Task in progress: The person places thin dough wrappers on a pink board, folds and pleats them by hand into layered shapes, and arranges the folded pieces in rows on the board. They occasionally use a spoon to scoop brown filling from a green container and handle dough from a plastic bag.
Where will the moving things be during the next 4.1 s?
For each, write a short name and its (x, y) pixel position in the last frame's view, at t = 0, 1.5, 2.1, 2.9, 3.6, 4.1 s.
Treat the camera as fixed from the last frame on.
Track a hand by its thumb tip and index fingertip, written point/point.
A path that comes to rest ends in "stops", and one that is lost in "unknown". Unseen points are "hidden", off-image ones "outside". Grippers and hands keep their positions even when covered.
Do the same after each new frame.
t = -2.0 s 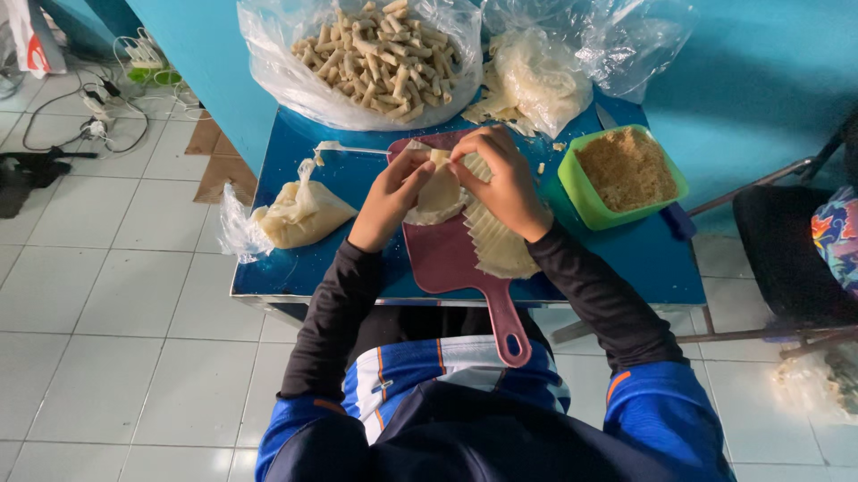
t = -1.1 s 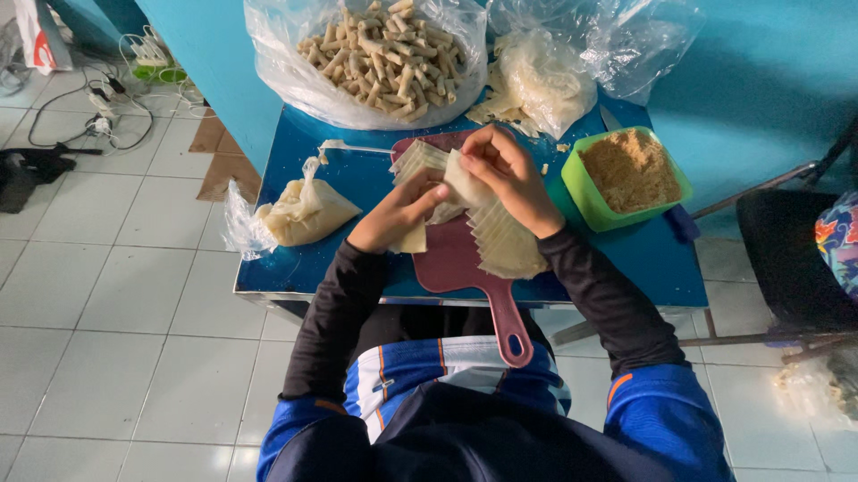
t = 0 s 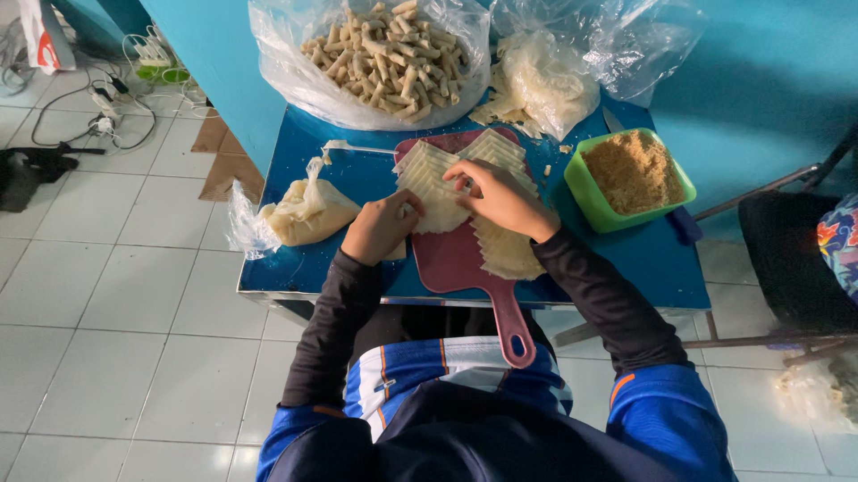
thin dough wrapper: (438, 204) (526, 242) (526, 242) hidden hidden hidden
thin dough wrapper: hidden (533, 197) (560, 210) (514, 237) (480, 251) (474, 252)
dough wrapper stack, thinning to one sheet: (395, 248) (509, 209) (500, 220) (448, 292) (425, 304) hidden
left hand: (417, 214)/(420, 210) (525, 195)/(518, 182) (498, 182)/(514, 181) (473, 250)/(480, 238) (449, 259)/(438, 249) (445, 261)/(445, 249)
right hand: (457, 203)/(447, 179) (545, 186)/(540, 174) (580, 180)/(601, 181) (531, 211)/(533, 197) (499, 241)/(487, 221) (496, 239)/(488, 212)

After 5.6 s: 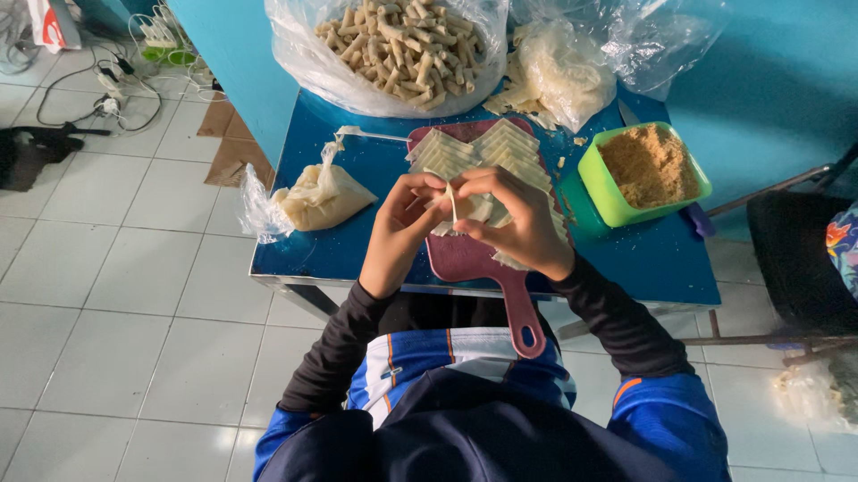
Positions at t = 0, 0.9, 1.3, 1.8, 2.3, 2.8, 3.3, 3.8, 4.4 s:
thin dough wrapper: (452, 204) (454, 212) (457, 215) (448, 208) (441, 207) (446, 204) (475, 184) (468, 224) (456, 211)
dough wrapper stack, thinning to one sheet: (445, 210) (449, 215) (450, 218) (442, 215) (433, 212) (435, 208) (414, 199) (433, 271) (408, 267)
left hand: (443, 208)/(439, 185) (448, 214)/(448, 206) (448, 217)/(449, 209) (447, 216)/(448, 209) (444, 220)/(442, 210) (445, 219)/(444, 208) (383, 195)/(392, 190) (450, 214)/(462, 203) (435, 228)/(435, 198)
right hand: (455, 224)/(465, 194) (470, 212)/(470, 199) (468, 211)/(471, 202) (464, 214)/(464, 201) (463, 210)/(466, 203) (464, 214)/(457, 199) (516, 172)/(510, 166) (479, 207)/(465, 197) (477, 200)/(479, 201)

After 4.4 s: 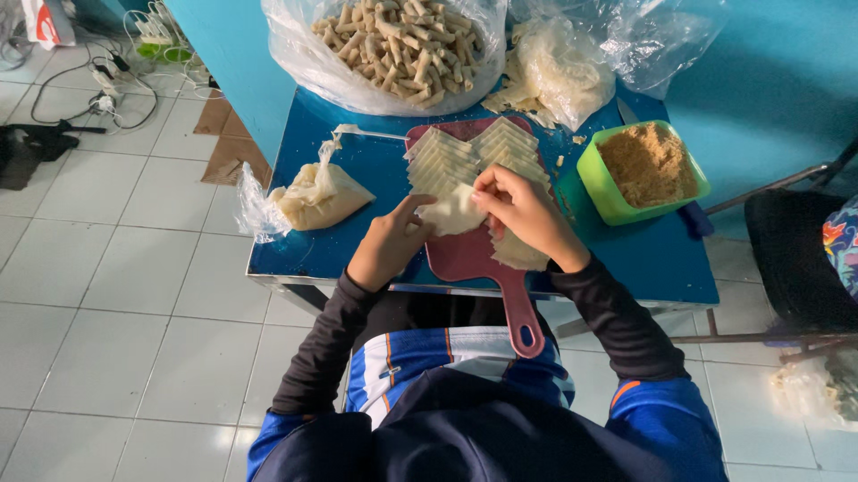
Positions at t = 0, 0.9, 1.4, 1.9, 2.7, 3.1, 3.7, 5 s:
dough wrapper stack, thinning to one sheet: (406, 265) hidden hidden hidden hidden (433, 226) (440, 228) (422, 267)
left hand: (433, 227)/(433, 199) (432, 229)/(442, 212) (433, 227)/(442, 213) (432, 226)/(440, 211) (422, 218)/(420, 192) (442, 226)/(433, 176) (419, 219)/(432, 190) (421, 201)/(452, 220)
right hand: (474, 201)/(476, 202) (476, 212)/(479, 198) (477, 209)/(479, 195) (473, 203)/(476, 192) (472, 206)/(479, 190) (456, 210)/(448, 192) (469, 205)/(467, 195) (464, 218)/(463, 209)

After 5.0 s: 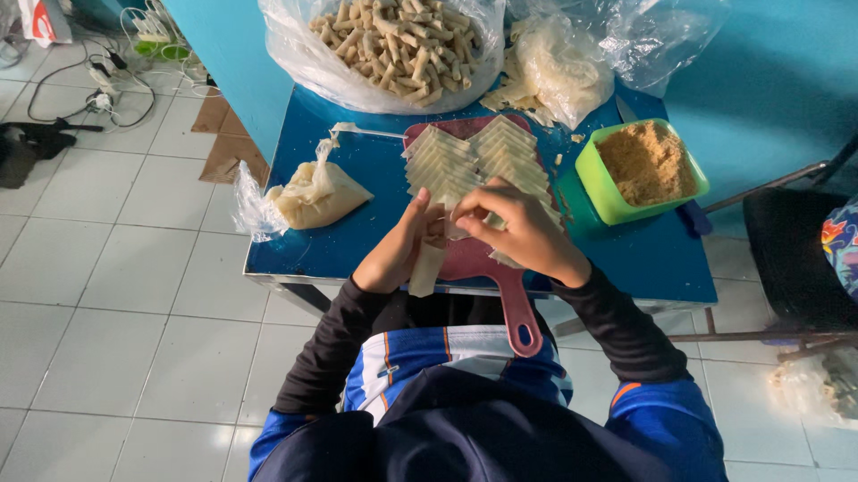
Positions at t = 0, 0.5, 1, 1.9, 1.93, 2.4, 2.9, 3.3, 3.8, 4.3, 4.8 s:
white plastic spoon: (362, 131) (362, 131) (362, 131) (362, 131) (362, 131) (362, 131) (362, 131) (362, 131) (362, 131) (362, 131) (355, 111)
thin dough wrapper: (456, 225) (458, 209) (454, 220) (464, 210) (464, 210) hidden hidden hidden hidden hidden hidden
dough wrapper stack, thinning to one sheet: (426, 268) (404, 269) (408, 279) (430, 234) (432, 235) (453, 221) (453, 236) stops
left hand: (425, 199)/(458, 219) (437, 220)/(445, 193) (436, 227)/(428, 200) (421, 222)/(407, 158) (422, 223)/(410, 161) (426, 222)/(422, 208) (429, 241)/(425, 215) (431, 237)/(441, 222) (431, 241)/(441, 229) (396, 217)/(389, 201) (351, 203)/(319, 172)
right hand: (471, 216)/(470, 207) (481, 199)/(473, 197) (474, 224)/(478, 203) (446, 254)/(433, 251) (448, 250)/(435, 246) (474, 215)/(474, 214) (468, 236)/(471, 215) (470, 235)/(474, 211) (469, 237)/(473, 213) (460, 178)/(459, 169) (370, 113)/(372, 111)

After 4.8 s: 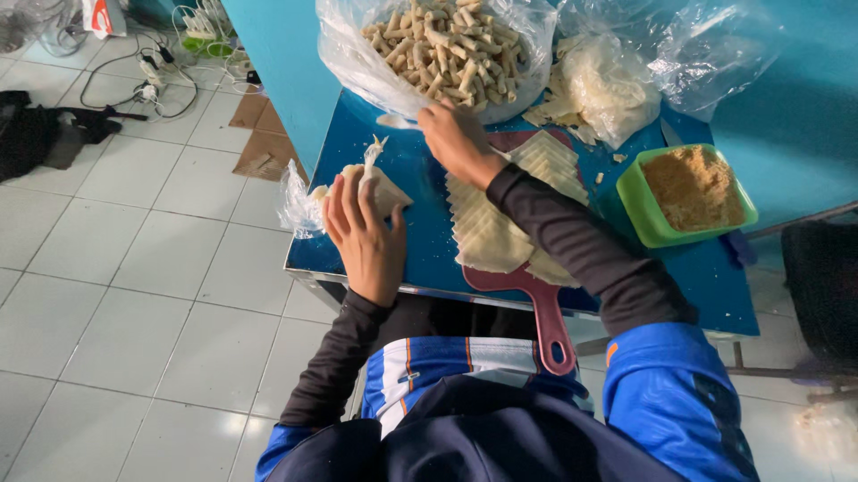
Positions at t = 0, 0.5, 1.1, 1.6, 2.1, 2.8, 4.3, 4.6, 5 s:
white plastic spoon: (409, 125) (509, 215) (513, 229) (500, 218) (521, 229) (503, 230) (504, 198) (498, 206) (498, 193)
left hand: (398, 211)/(373, 180) (488, 278)/(494, 252) stops
right hand: (421, 126)/(424, 125) (524, 226)/(515, 205) (532, 235)/(517, 228) (514, 220)/(497, 212) (530, 229)/(525, 223) (518, 240)/(505, 228) (511, 199)/(508, 195) (506, 209)/(501, 203) (507, 196)/(502, 191)

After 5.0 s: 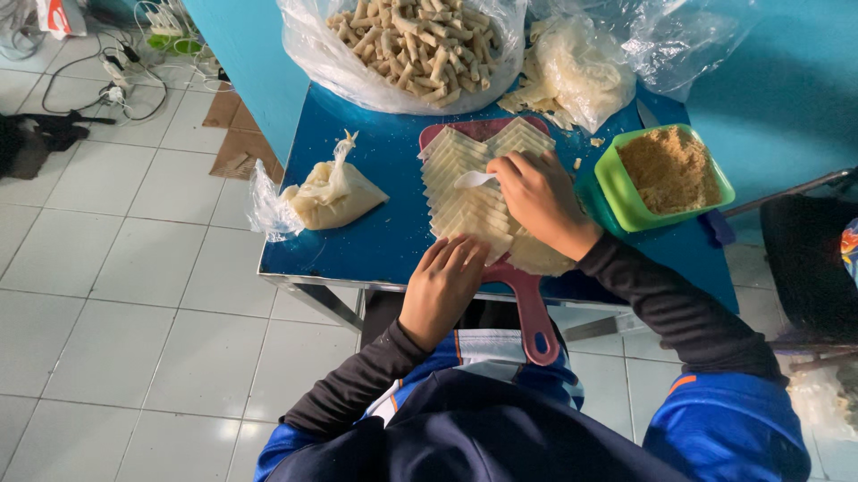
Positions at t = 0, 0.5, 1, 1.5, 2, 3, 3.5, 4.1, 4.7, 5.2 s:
white plastic spoon: (489, 175) (494, 178) (487, 173) (486, 159) (492, 164) (484, 147) (478, 148) (482, 148) (479, 141) (481, 130)
right hand: (499, 178)/(494, 173) (501, 176)/(498, 169) (495, 174)/(491, 172) (492, 157)/(490, 156) (498, 160)/(496, 155) (491, 146)/(490, 144) (487, 149)/(484, 144) (491, 144)/(488, 144) (484, 137)/(484, 136) (485, 130)/(485, 128)

